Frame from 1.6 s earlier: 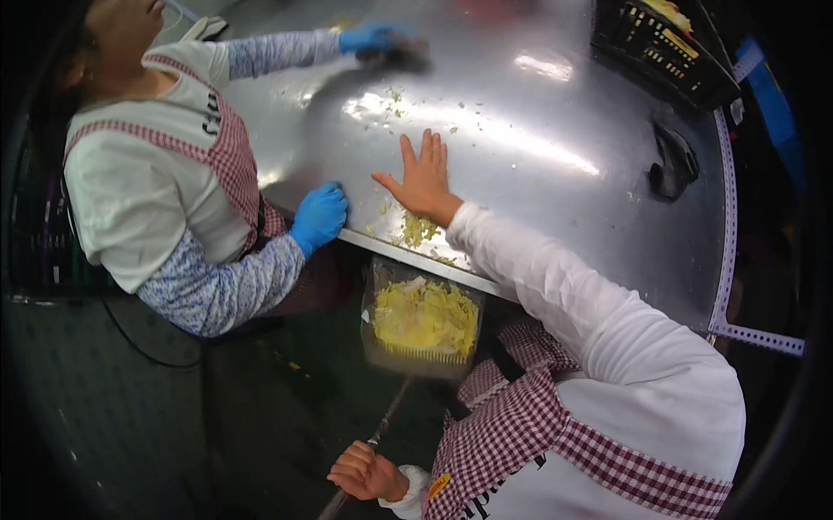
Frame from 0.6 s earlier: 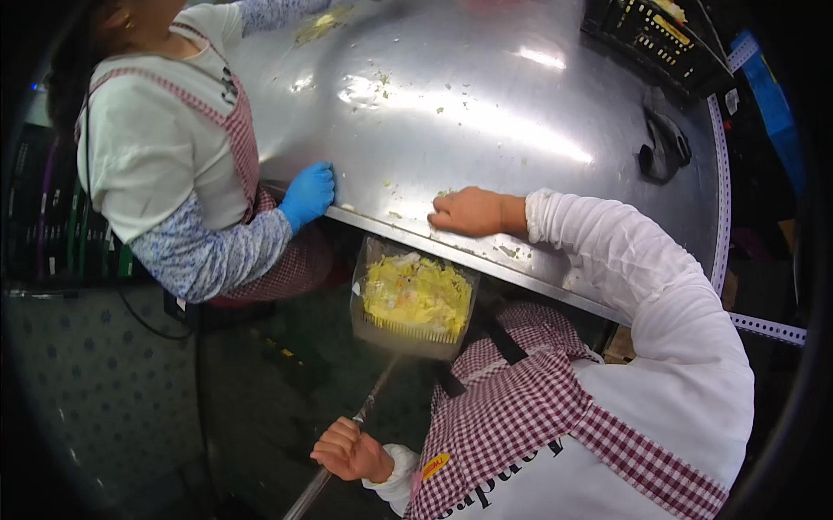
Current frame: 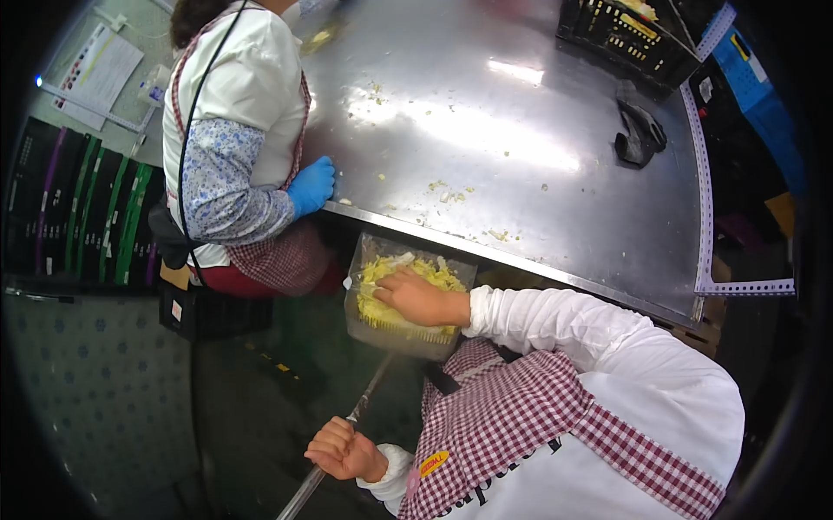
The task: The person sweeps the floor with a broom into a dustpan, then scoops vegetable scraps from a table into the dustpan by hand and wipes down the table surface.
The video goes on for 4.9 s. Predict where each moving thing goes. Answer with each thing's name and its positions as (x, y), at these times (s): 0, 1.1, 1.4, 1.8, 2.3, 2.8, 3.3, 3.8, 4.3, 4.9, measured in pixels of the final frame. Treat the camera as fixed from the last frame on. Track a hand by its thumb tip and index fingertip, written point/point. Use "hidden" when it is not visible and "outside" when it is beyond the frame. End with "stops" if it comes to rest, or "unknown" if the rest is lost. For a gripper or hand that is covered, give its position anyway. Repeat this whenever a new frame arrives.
long-handled translucent dustpan: (407, 304) (398, 253) (400, 235) (421, 230) (407, 225) (389, 227) (376, 221) (401, 243) (412, 246) (392, 223)
left hand: (304, 456)/(339, 456) (273, 404)/(312, 416) (268, 364)/(304, 379) (255, 340)/(293, 364) (234, 327)/(274, 359) (220, 314)/(257, 344) (205, 327)/(238, 357) (227, 349)/(256, 375) (242, 358)/(276, 386) (234, 304)/(263, 333)
right hand: (390, 308)/(382, 295) (362, 188)/(347, 172) (413, 201)/(402, 198) (482, 178)/(479, 178) (433, 197)/(419, 188) (397, 176)/(370, 155) (476, 131)/(459, 119) (453, 146)/(487, 164) (535, 197)/(541, 140) (420, 165)/(442, 124)

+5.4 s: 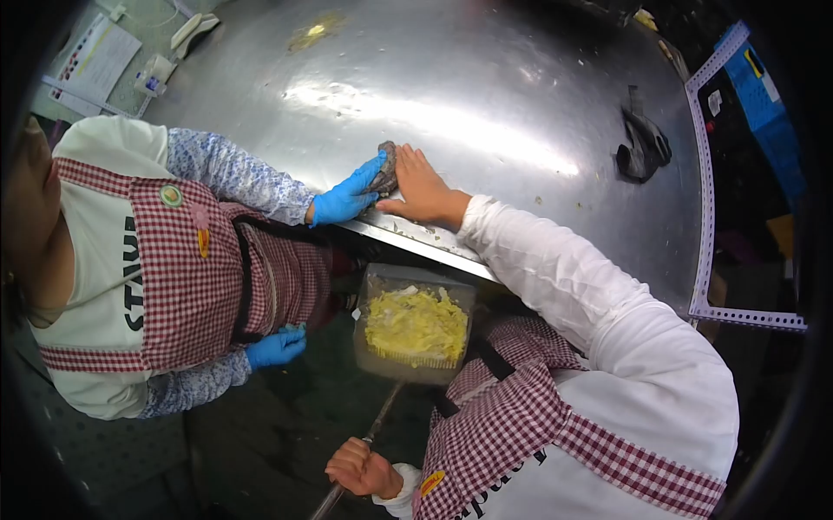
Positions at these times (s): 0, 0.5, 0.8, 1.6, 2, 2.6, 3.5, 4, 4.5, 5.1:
long-handled translucent dustpan: (414, 329) (430, 318) (433, 311) (462, 308) (483, 330) (466, 331) (441, 331) (435, 335) (459, 328) (458, 315)
pair of black work gloves: (642, 143) (642, 143) (642, 143) (642, 143) (642, 143) (642, 143) (455, 168) (470, 201) (667, 241) (675, 236)
left hand: (324, 469)/(356, 473) (330, 470)/(365, 473) (335, 463)/(368, 466) (360, 478)/(391, 477) (372, 484)/(401, 483) (358, 472)/(385, 472) (359, 470)/(384, 468) (355, 471)/(380, 471) (357, 455)/(382, 456) (368, 461)/(397, 460)
right hand: (381, 206)/(400, 151) (412, 231)/(384, 177) (403, 222)/(380, 195) (479, 236)/(460, 227) (525, 256)/(517, 249) (572, 225)/(576, 203) (418, 148)/(412, 134) (491, 221)/(452, 206) (675, 239)/(674, 209) (433, 242)/(424, 205)

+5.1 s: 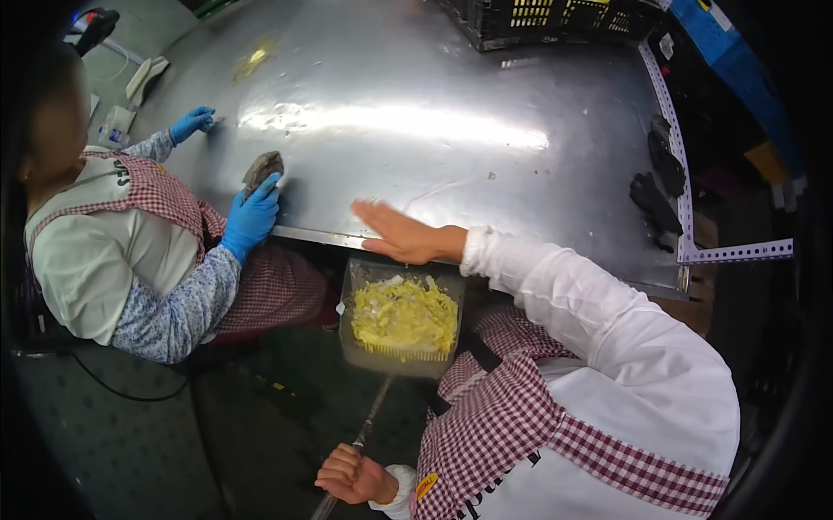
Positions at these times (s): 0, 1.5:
long-handled translucent dustpan: (402, 322) (382, 368)
left hand: (312, 481)/(348, 481) (297, 483)/(325, 484)
right hand: (366, 246)/(356, 209) (428, 327)/(410, 322)

